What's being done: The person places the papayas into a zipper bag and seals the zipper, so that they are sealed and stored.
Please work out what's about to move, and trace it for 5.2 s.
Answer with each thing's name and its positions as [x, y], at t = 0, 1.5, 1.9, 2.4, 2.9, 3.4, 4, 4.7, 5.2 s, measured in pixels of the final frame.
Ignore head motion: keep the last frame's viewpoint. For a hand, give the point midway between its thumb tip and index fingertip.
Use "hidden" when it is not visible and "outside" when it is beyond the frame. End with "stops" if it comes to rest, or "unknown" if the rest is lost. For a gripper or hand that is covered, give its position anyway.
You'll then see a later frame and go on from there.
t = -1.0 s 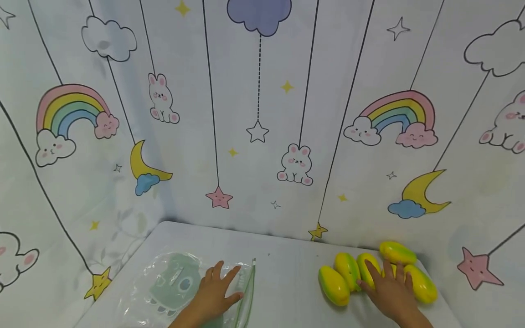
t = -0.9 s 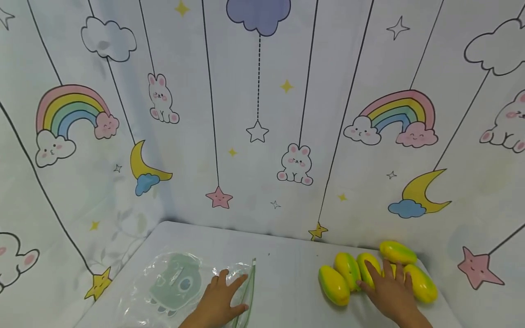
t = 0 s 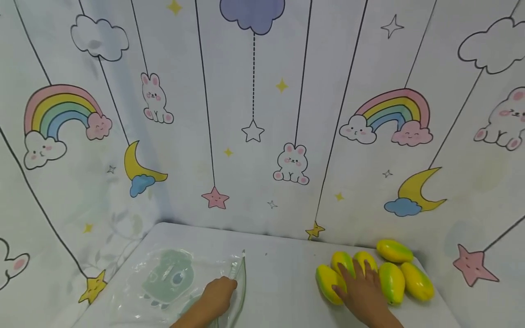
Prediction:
clear zipper bag with green print: hidden [228, 256] [221, 258] [218, 259] [216, 260] [218, 260] [226, 267] [226, 269] [238, 271]
yellow-green papaya: [330, 284] [330, 284] [330, 284] [326, 283] [324, 286] [319, 274] [284, 271] [275, 271] [249, 266]

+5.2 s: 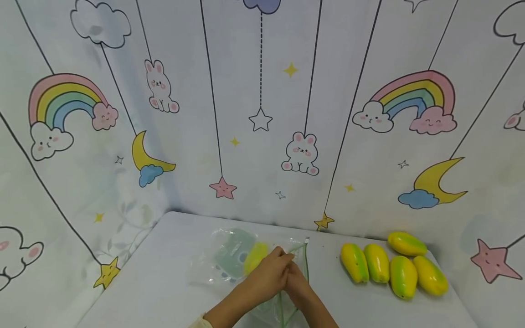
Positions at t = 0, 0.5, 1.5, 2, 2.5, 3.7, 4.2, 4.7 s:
clear zipper bag with green print: [244, 266] [250, 270] [246, 265] [247, 267] [247, 267] [249, 270] [253, 276] [257, 278]
yellow-green papaya: [257, 259] [239, 258] stops
yellow-green papaya: [354, 262] [354, 262] [350, 258] [346, 266] [340, 272] [296, 273] [278, 271] [260, 269]
left hand: [293, 265] [293, 265] [286, 265] [287, 265] [285, 264] [292, 264] [300, 273] [301, 275]
right hand: [271, 264] [296, 262] [356, 253] [350, 262] [344, 267] [298, 265] unknown

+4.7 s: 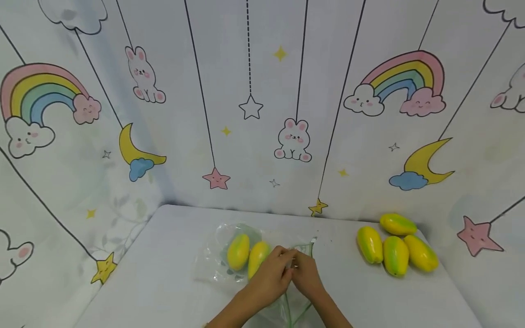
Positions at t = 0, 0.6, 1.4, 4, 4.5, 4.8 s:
yellow-green papaya: [369, 245] [364, 238] [348, 242] hidden [271, 254] [271, 254]
right hand: [291, 257] [362, 237] [353, 240] unknown

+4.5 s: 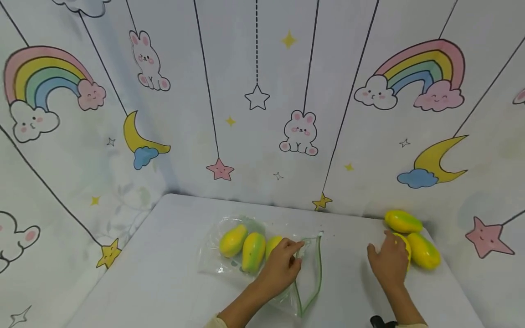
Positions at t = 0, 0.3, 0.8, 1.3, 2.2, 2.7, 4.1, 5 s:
yellow-green papaya: [401, 250] [393, 249] [385, 250] [381, 257] [332, 259] [311, 271] [287, 254] [289, 255]
left hand: [305, 252] [303, 254] [303, 257] [303, 256] [305, 254] [308, 257] [314, 260] [308, 261]
right hand: [382, 241] [398, 253] [393, 250] [387, 254] [338, 250] [313, 259] [303, 264] unknown

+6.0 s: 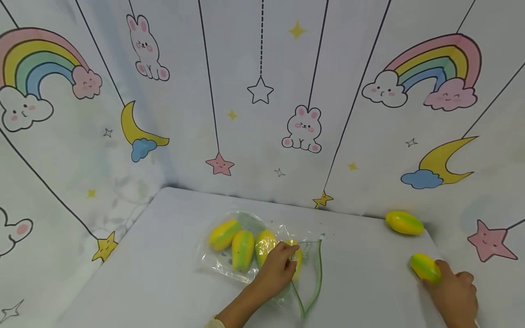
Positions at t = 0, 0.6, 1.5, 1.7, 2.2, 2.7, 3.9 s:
yellow-green papaya: [428, 270] [428, 270] [370, 256] [355, 259] [328, 274] [307, 276] [308, 270]
left hand: [301, 256] [301, 257] [301, 254] [300, 254] [305, 258] [312, 263] [314, 267]
right hand: [437, 278] [434, 266] [383, 248] [367, 250] [337, 265] [313, 265] [314, 273]

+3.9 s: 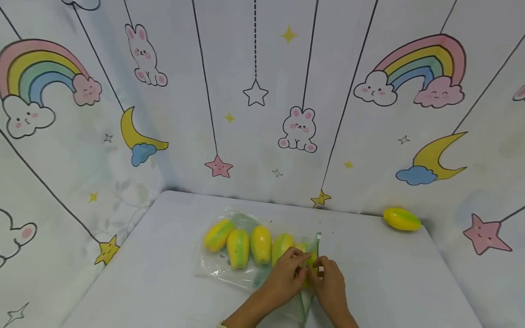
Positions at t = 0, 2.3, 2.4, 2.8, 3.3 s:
yellow-green papaya: [402, 219] hidden hidden [362, 261] [334, 264]
left hand: [312, 264] [304, 268] [302, 267] [305, 257] [309, 252]

